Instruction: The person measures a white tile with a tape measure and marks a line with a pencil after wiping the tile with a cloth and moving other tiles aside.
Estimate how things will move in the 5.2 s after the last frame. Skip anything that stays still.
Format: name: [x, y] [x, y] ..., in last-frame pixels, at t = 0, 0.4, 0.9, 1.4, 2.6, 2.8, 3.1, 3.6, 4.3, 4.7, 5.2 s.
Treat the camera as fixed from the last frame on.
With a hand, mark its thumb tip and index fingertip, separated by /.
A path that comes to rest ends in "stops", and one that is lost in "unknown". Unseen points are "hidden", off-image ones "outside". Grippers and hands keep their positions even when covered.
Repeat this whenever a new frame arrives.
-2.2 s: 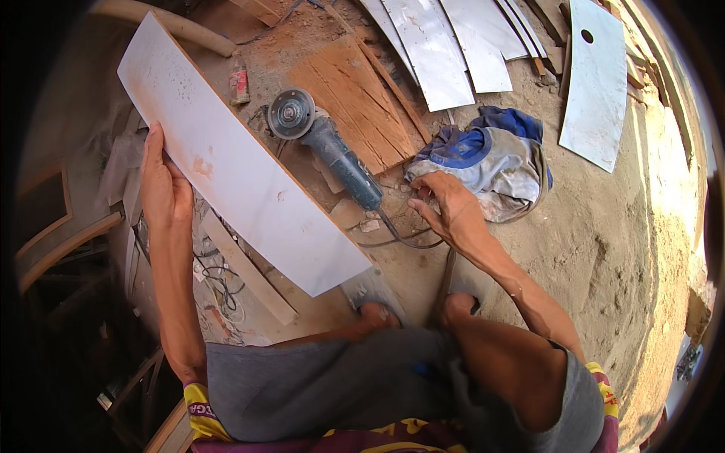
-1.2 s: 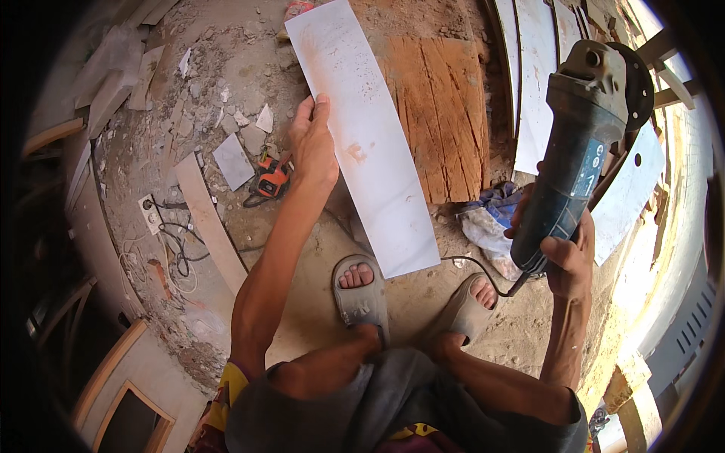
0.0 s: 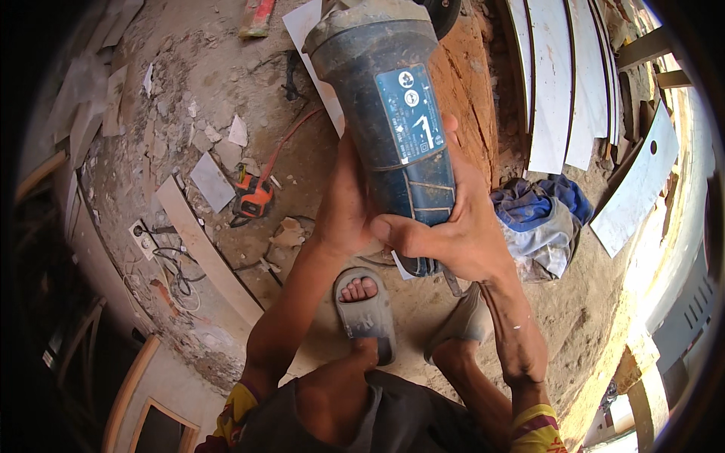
long white tile: [323, 74] [293, 62] [385, 122] [394, 204] [398, 172] [399, 169] stops
blue angle grinder: [391, 125] [351, 116] [295, 131] [354, 54] [375, 52] [370, 47] stops
left hand: [350, 117]/[408, 103] [277, 86]/[390, 49] [265, 108]/[343, 79] [281, 13]/[285, 19] [334, 23]/[303, 27] [318, 31]/[305, 32] [311, 39]/[300, 35] [317, 45]/[303, 40] [322, 47]/[302, 41] [326, 47]/[303, 41] [329, 46]/[302, 39]
right hand: [380, 223]/[389, 144] [365, 226]/[339, 162] [313, 250]/[303, 163] [343, 137]/[368, 75] [370, 107]/[391, 69] [367, 102]/[386, 65] [360, 97]/[380, 60] [358, 96]/[376, 62] [355, 95]/[376, 64] [352, 93]/[373, 66] [346, 87]/[369, 67]

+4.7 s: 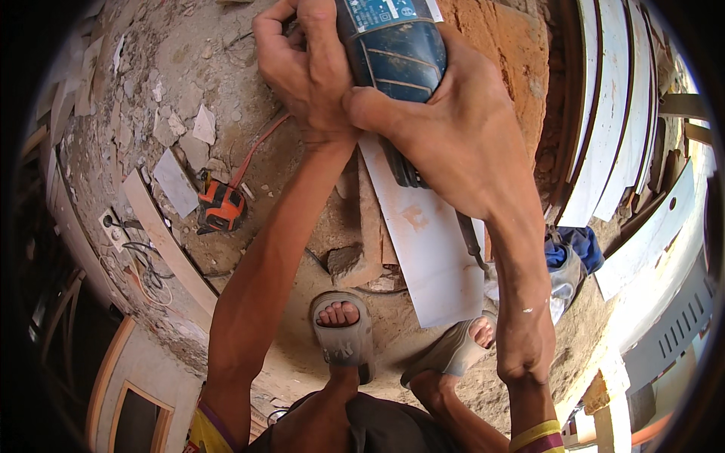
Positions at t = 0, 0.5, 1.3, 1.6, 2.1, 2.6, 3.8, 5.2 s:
long white tile: [403, 200] [406, 201] [411, 206] [416, 207] [419, 212] [428, 215] [445, 232] [366, 112]
blue angle grinder: [391, 25] [395, 26] [393, 32] [404, 34] [393, 38] [391, 36] [394, 43] [647, 216]
left hand: [323, 19]/[293, 10] [328, 20]/[292, 7] [345, 19]/outside [359, 20]/outside [375, 28]/outside [388, 29]/outside [402, 19]/outside outside
right hand: [356, 104]/[392, 58] [346, 101]/[389, 62] [336, 99]/[392, 61] [367, 125]/[393, 64] [360, 118]/[395, 67] [378, 126]/[408, 74] [383, 139]/[411, 89] [611, 253]/[605, 215]

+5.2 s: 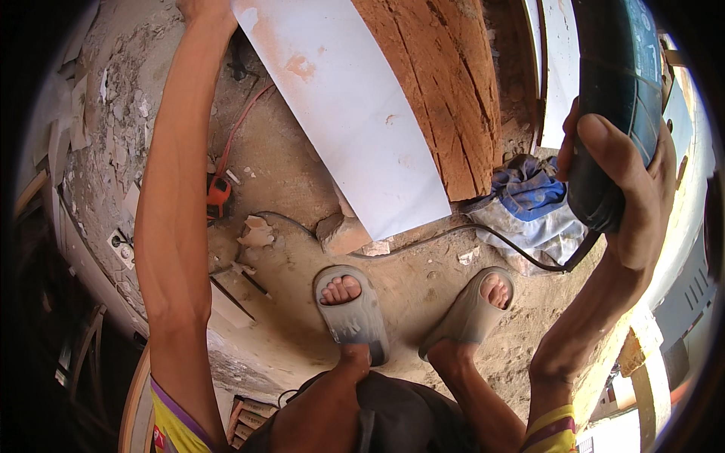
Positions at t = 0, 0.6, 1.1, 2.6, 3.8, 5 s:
long white tile: [328, 85] [326, 91] [329, 95] [263, 67] [249, 83] [193, 303]
blue angle grinder: [617, 79] [621, 110] [608, 72] [618, 103] [605, 92] [142, 98]
left hand: outside outside [227, 3]/[215, 10] [612, 129]/[555, 55] [171, 88]/[187, 67] [149, 340]/[150, 325]
right hand: [586, 120]/[578, 105] [596, 139]/[585, 127] [579, 137]/[581, 122] [503, 217]/[540, 127] [532, 174]/[577, 146] [232, 85]/[228, 38]

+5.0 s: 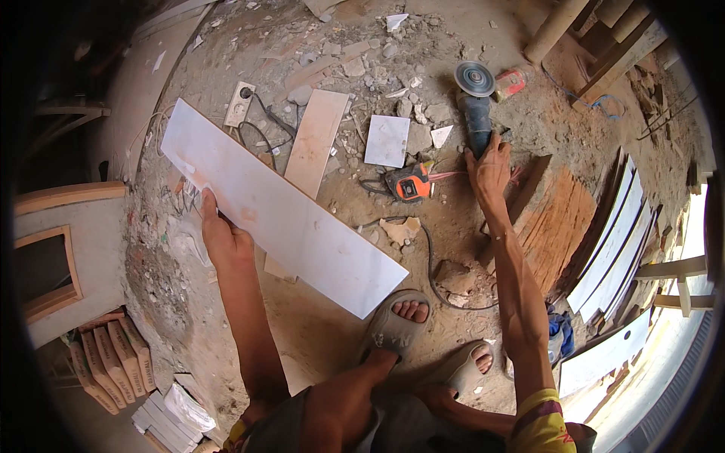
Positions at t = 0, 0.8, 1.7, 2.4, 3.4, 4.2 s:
long white tile: [278, 215] [344, 183] [584, 258] [578, 336] [586, 264] [591, 340]
blue angle grinder: [477, 111] [580, 187] stops
blue and grey cloth: [558, 336] [558, 336] [558, 336] [558, 336] [533, 334] [673, 285]
left hand: [207, 188]/[215, 180] [260, 156]/[276, 139] [512, 236]/[469, 173] [508, 220]/[489, 160] [599, 209]/[605, 254] [604, 297]/[593, 327]
right hand: [469, 150]/[496, 132] [527, 155]/[500, 142] [604, 361]/[601, 331] [610, 400]/[615, 374] [538, 357]/[543, 348] [656, 283]/[676, 276]

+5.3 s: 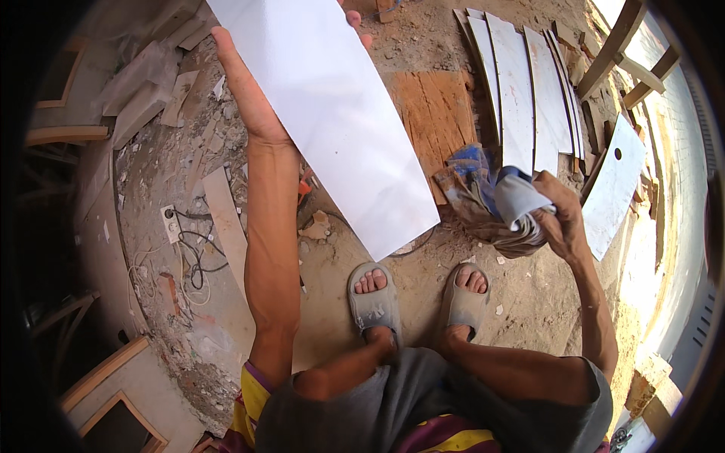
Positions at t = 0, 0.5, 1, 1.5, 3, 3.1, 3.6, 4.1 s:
long white tile: [328, 96] [373, 110] [360, 113] [438, 160] [395, 137] [402, 151] [493, 168] [486, 167]
blue and grey cloth: [496, 204] [436, 223] [502, 181] [422, 69] [509, 238] [502, 233] stops
left hand: [214, 22]/outside [288, 23]/[379, 9] [273, 69]/[369, 43] [391, 135]/[449, 138] [300, 62]/[391, 38] [311, 58]/[404, 44] [392, 111]/[447, 117] [392, 110]/[429, 108]
right hand: [525, 210]/[520, 193] [428, 264]/[410, 257] [490, 205]/[491, 178] [439, 93]/[423, 41] [507, 242]/[513, 202] [495, 213]/[491, 177] [527, 177]/[507, 164] [525, 170]/[515, 161]

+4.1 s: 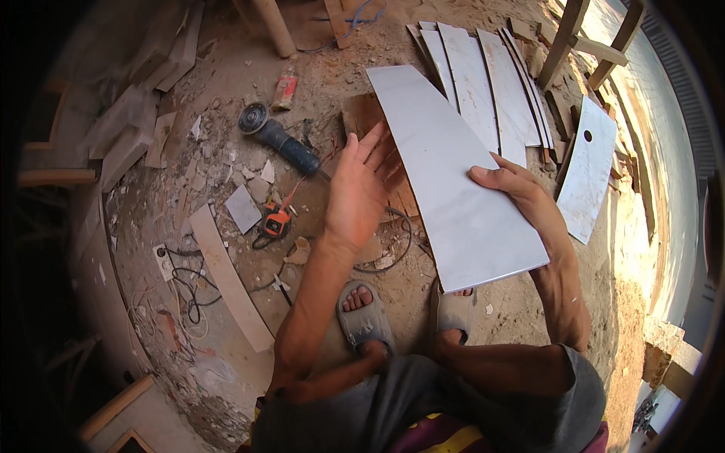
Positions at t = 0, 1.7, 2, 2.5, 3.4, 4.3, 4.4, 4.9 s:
long white tile: [447, 172] [416, 183] [408, 182] [400, 177] [417, 148] stops
long white tile with rusty stain: [505, 93] [505, 93] [505, 93] [505, 93] [515, 87] [515, 94] [512, 89] [432, 88]
left hand: [349, 132]/[387, 125] [392, 212]/[376, 172] [396, 217]/[382, 189] [377, 213]/[377, 208] [378, 224]/[366, 220] [387, 175]/[380, 173] [405, 154]/[400, 151] [393, 81]/[405, 83]
right hand: [477, 169]/[475, 162] [440, 240]/[431, 236] [439, 233]/[432, 240] [428, 232]/[423, 238] [499, 151]/[527, 141] [507, 169]/[541, 154] [505, 173]/[541, 154] [468, 213]/[495, 177]

